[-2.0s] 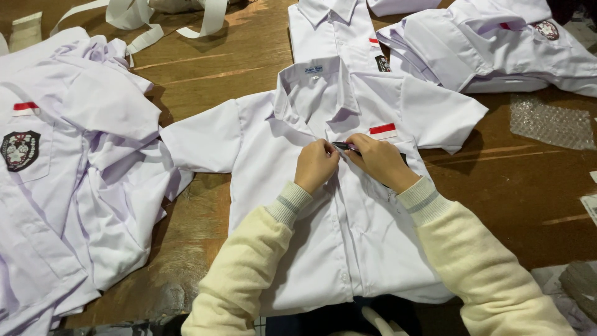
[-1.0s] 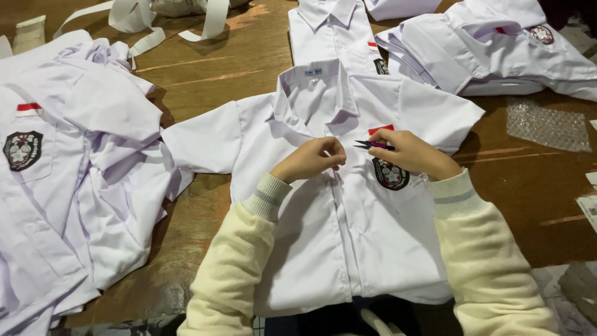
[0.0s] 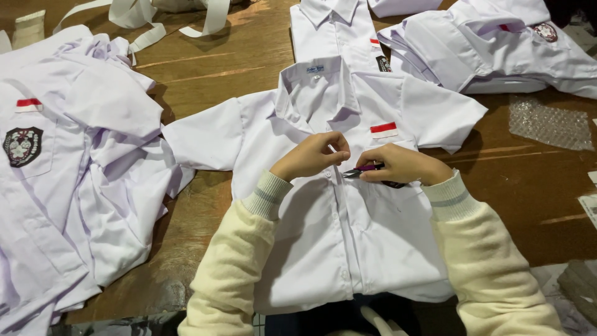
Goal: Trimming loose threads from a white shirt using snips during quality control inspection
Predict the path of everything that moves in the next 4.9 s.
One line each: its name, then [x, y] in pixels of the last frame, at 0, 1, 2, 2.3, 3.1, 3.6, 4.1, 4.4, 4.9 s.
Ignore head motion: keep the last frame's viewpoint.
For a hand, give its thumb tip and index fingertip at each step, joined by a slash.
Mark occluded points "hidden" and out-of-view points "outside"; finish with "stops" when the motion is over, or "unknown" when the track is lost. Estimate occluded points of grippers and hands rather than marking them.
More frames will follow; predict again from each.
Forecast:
purple thread snips: [365, 170] [366, 166] [368, 158] [374, 147] [370, 163] [368, 175] [364, 180] stops
right hand: [363, 181]/[361, 173] [363, 175]/[361, 168] [365, 165]/[362, 162] [373, 154]/[370, 150] [365, 169]/[363, 161] [368, 184]/[365, 173] [366, 188]/[363, 175] stops

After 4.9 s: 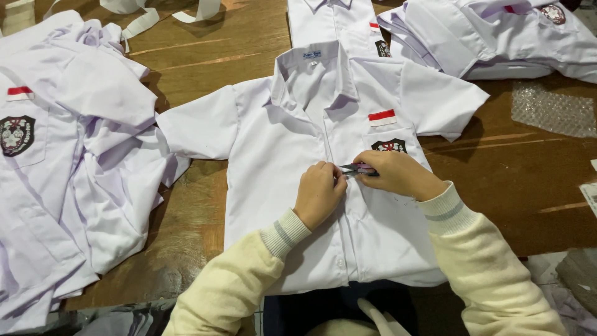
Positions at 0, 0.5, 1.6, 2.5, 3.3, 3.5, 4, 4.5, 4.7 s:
purple thread snips: [359, 169] [358, 169] [358, 169] [359, 170] [357, 171] [356, 172] [356, 172] [367, 160] [379, 155]
right hand: [362, 178]/[359, 165] [360, 177]/[360, 166] [359, 178]/[359, 166] [360, 178]/[359, 166] [359, 179]/[359, 170] [359, 178]/[359, 170] [359, 176]/[354, 166] [364, 167]/[363, 157] [376, 161]/[374, 152]

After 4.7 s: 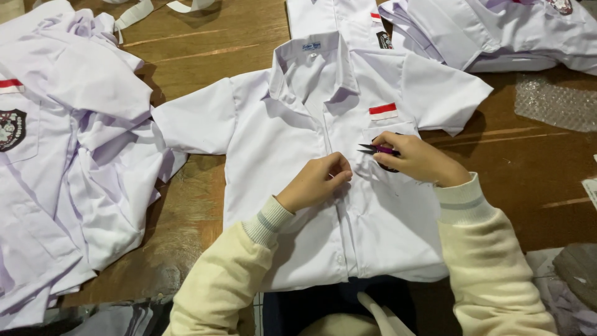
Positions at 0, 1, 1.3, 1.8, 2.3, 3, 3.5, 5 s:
purple thread snips: [380, 150] [375, 210] [373, 210] [373, 211] [379, 206] [383, 203] [383, 198] [369, 228]
left hand: [351, 176]/[348, 176] [359, 181]/[358, 181] [359, 182]/[358, 181] [359, 181]/[358, 182] [356, 176]/[354, 175] [177, 324]/[180, 311] [204, 264]/[190, 270] [310, 31]/[300, 3]
right hand: [377, 156]/[375, 147] [374, 218]/[373, 207] [372, 218]/[372, 208] [371, 219]/[372, 211] [377, 215]/[375, 204] [378, 210]/[376, 204] [381, 206]/[378, 201] [356, 239]/[372, 226]

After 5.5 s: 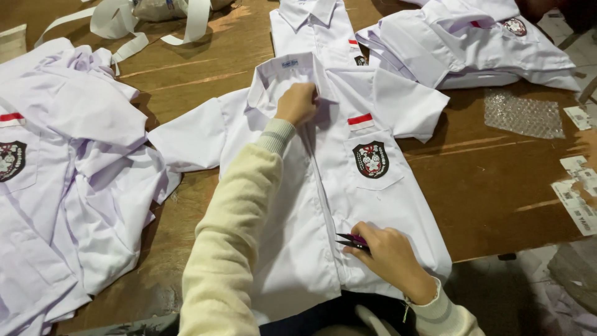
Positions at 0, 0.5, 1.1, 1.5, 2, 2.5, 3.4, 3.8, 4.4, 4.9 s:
purple thread snips: [355, 242] [356, 247] [353, 262] [370, 247] [361, 226] [365, 230] [379, 211] [368, 216] [353, 223] [350, 218]
left hand: [309, 103]/[311, 100] [299, 100]/[304, 91] [337, 162]/[335, 132] [335, 160]/[332, 152] [337, 227]/[335, 220] [331, 230]/[330, 228] [347, 234]/[328, 233] [337, 231]/[327, 232] stops
right hand: [344, 250]/[359, 238] [346, 255]/[354, 244] [360, 257]/[341, 240] [355, 260]/[350, 228] [361, 227]/[352, 214] [360, 229]/[351, 217] [363, 213]/[361, 203] [362, 223]/[364, 204] [349, 227]/[350, 217] [345, 221]/[346, 212]

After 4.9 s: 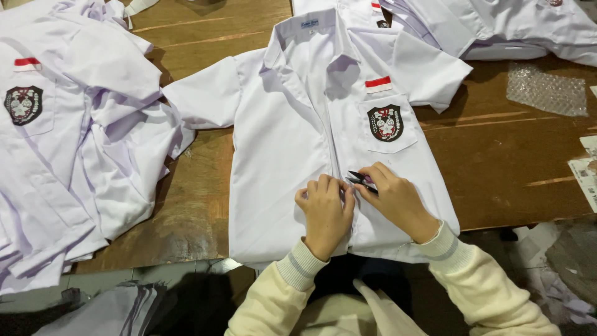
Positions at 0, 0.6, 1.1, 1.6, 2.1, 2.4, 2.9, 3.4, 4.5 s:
purple thread snips: [364, 182] [362, 181] [361, 180] [377, 174] [389, 187] [394, 208] [387, 231] [382, 227] [383, 227]
left hand: [350, 192]/[343, 194] [352, 193]/[345, 195] [353, 194]/[346, 196] [359, 196]/[355, 198] [359, 203]/[363, 202] [357, 202]/[367, 204] [363, 206]/[375, 204] stops
right hand: [358, 185]/[360, 176] [357, 183]/[360, 177] [356, 183]/[360, 178] [368, 177]/[372, 167] [380, 192]/[381, 178] [384, 215]/[381, 201] [379, 237]/[377, 224] [374, 234]/[372, 221] [374, 230]/[372, 222]

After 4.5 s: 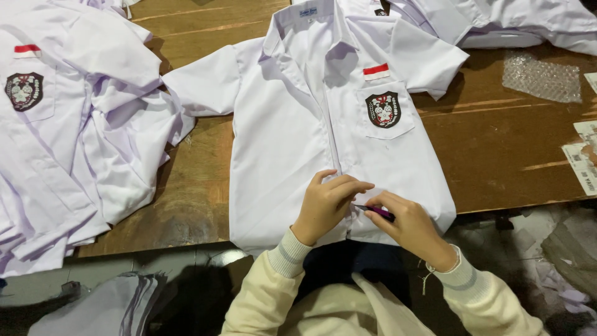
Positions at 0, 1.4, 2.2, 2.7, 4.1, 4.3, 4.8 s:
purple thread snips: [376, 211] [395, 195] [360, 228] [362, 226] [400, 137] [400, 111] [379, 109]
left hand: [355, 193]/[370, 187] [161, 244]/[176, 259] [324, 53]/[322, 56] [319, 70]/[318, 59] [322, 112]/[327, 95] [353, 125]/[345, 119] [351, 133]/[348, 127]
right hand: [367, 214]/[365, 207] [380, 203]/[379, 191] [351, 233]/[365, 226] [354, 234]/[365, 225] [384, 142]/[386, 129] [385, 109]/[384, 99] [368, 113]/[374, 101]

